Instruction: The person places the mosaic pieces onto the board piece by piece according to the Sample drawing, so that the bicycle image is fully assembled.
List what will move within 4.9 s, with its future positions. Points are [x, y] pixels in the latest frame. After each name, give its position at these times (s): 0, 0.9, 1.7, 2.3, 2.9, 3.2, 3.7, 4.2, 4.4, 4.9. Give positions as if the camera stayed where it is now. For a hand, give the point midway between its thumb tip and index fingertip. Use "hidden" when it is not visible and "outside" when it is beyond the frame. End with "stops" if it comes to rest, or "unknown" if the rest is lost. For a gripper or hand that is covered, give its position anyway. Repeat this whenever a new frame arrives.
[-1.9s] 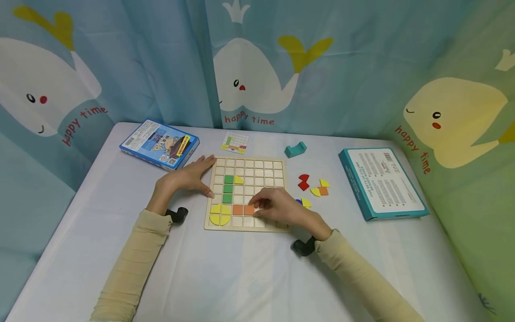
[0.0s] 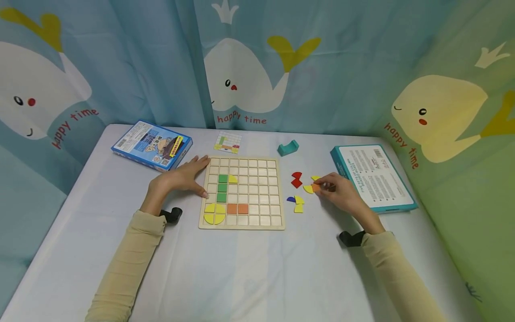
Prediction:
orange square tile: [316, 188] [302, 190] [277, 198] [260, 206] [254, 208] stops
right hand: [327, 189] [314, 191] [288, 200] [269, 208] [263, 211] [272, 207] [297, 193] [311, 178] stops

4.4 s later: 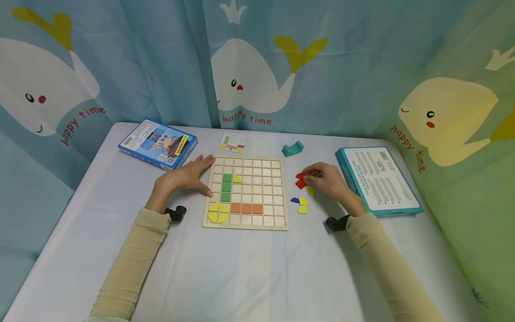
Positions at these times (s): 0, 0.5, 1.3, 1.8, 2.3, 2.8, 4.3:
red quarter-circle tile: [301, 175] [301, 175] [284, 183] [273, 193] [268, 200] stops
right hand: [315, 176] [313, 176] [297, 181] [286, 190] [281, 197] [280, 196] [310, 183]

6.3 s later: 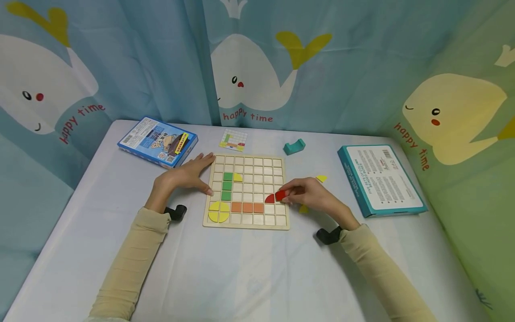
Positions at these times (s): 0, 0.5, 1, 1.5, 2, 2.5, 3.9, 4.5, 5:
yellow quarter-circle tile: hidden hidden hidden hidden [305, 198] [305, 199] [274, 203] [271, 209] [270, 209]
right hand: [293, 196] [292, 200] [295, 199] [309, 198] [314, 200] [313, 201] [285, 202] [281, 208] [279, 208]

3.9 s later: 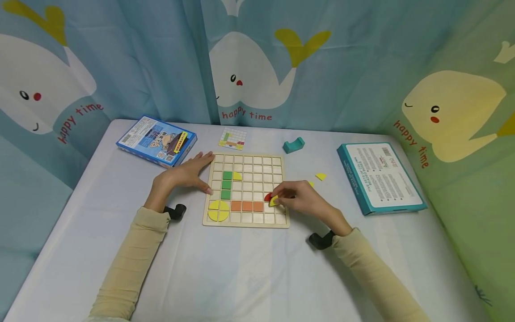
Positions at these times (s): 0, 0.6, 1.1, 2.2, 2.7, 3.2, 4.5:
yellow quarter-circle tile: hidden hidden hidden hidden [304, 207] [304, 208] [287, 205]
right hand: [284, 201] [281, 207] [279, 206] [306, 206] [312, 210] [313, 211] [298, 206]

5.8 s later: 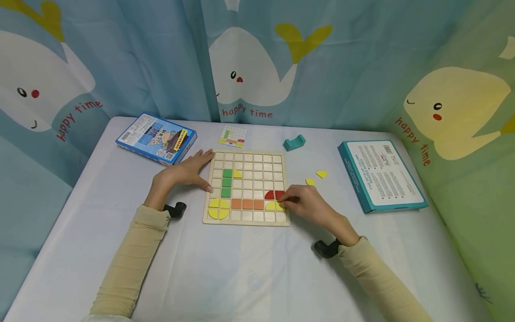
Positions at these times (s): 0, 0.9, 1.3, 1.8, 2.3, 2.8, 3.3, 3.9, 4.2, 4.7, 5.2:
yellow quarter-circle tile: [310, 182] [310, 182] [310, 181] [306, 183] [301, 186] [291, 194] [280, 204] [270, 215] stops
right hand: [291, 204] [320, 183] [321, 183] [317, 184] [310, 187] [301, 193] [292, 202] [282, 213] [279, 215] stops

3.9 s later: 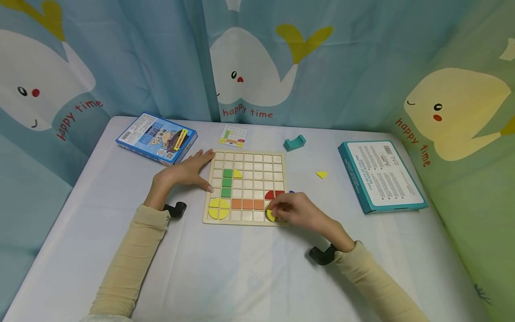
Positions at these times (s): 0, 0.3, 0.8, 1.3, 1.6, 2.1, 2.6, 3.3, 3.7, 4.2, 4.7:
yellow quarter-circle tile: [322, 174] [322, 174] [322, 174] [322, 174] [322, 174] [322, 174] hidden hidden [323, 176] [321, 180] [307, 187]
right hand: [282, 213] [279, 215] [280, 215] [280, 218] [281, 217] [292, 204] [312, 182] [327, 168] [334, 173] [332, 181] [318, 186]

